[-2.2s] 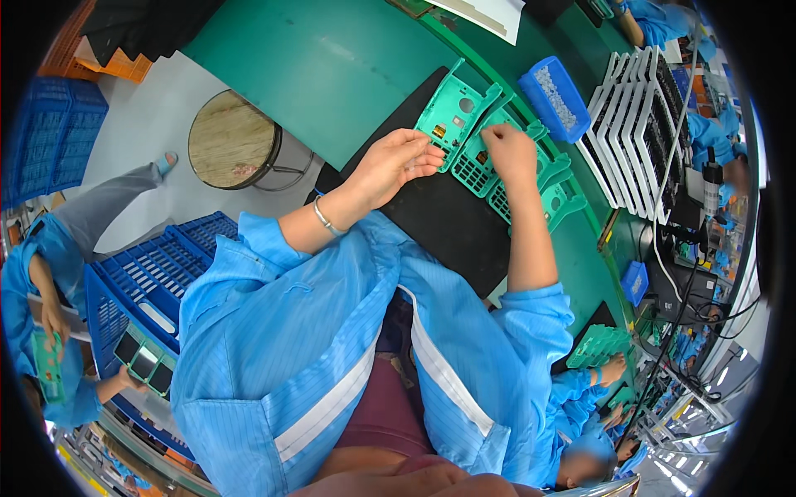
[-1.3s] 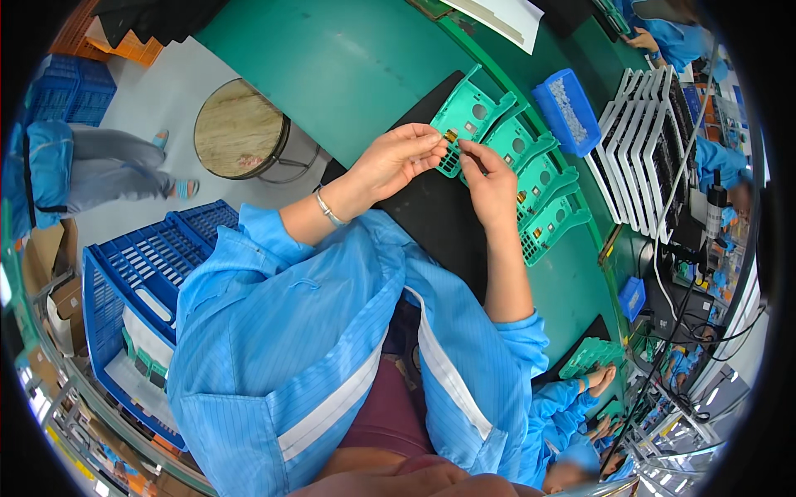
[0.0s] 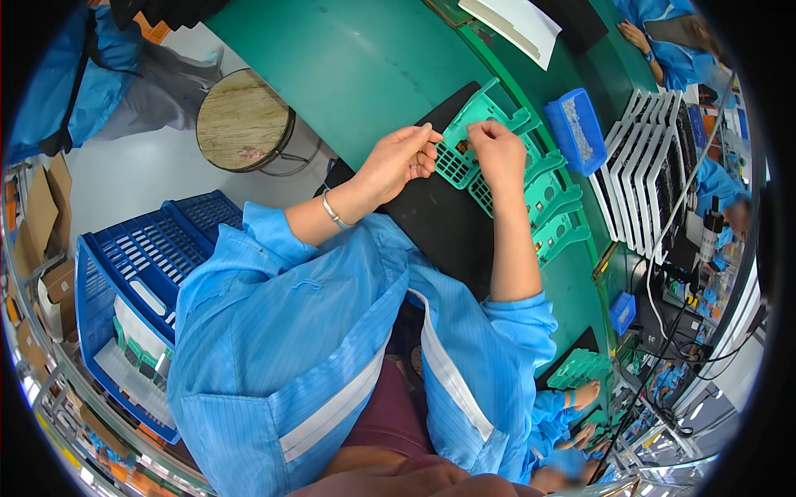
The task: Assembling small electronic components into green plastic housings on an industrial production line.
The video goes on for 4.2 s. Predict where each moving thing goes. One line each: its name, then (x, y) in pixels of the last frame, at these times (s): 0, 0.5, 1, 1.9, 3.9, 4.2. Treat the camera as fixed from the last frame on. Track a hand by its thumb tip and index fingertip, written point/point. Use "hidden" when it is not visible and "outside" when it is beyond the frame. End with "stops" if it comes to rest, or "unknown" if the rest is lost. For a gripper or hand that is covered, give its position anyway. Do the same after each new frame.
black foam mat with four green housings: (448, 214) (448, 214) (448, 214) (491, 232) (553, 345) (553, 345)
left hand: (426, 127)/(439, 142) (424, 129)/(439, 144) (429, 127)/(443, 142) (521, 165)/(517, 163) unknown
right hand: (473, 129)/(473, 130) (465, 121)/(465, 123) (467, 137)/(465, 120) (585, 292)/(586, 289) (612, 362)/(620, 356) (570, 288)/(583, 281)

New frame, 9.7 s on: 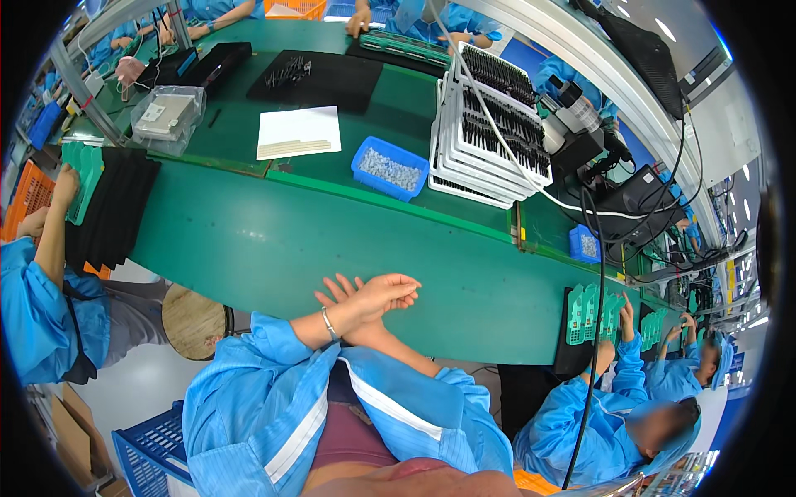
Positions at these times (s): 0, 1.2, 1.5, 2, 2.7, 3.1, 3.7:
left hand: (410, 285)/(417, 286) (412, 288)/(419, 288) (411, 288)/(418, 288) (395, 301)/(403, 299) (389, 308)/(398, 307) (388, 306)/(396, 304) (381, 315)/(393, 314)

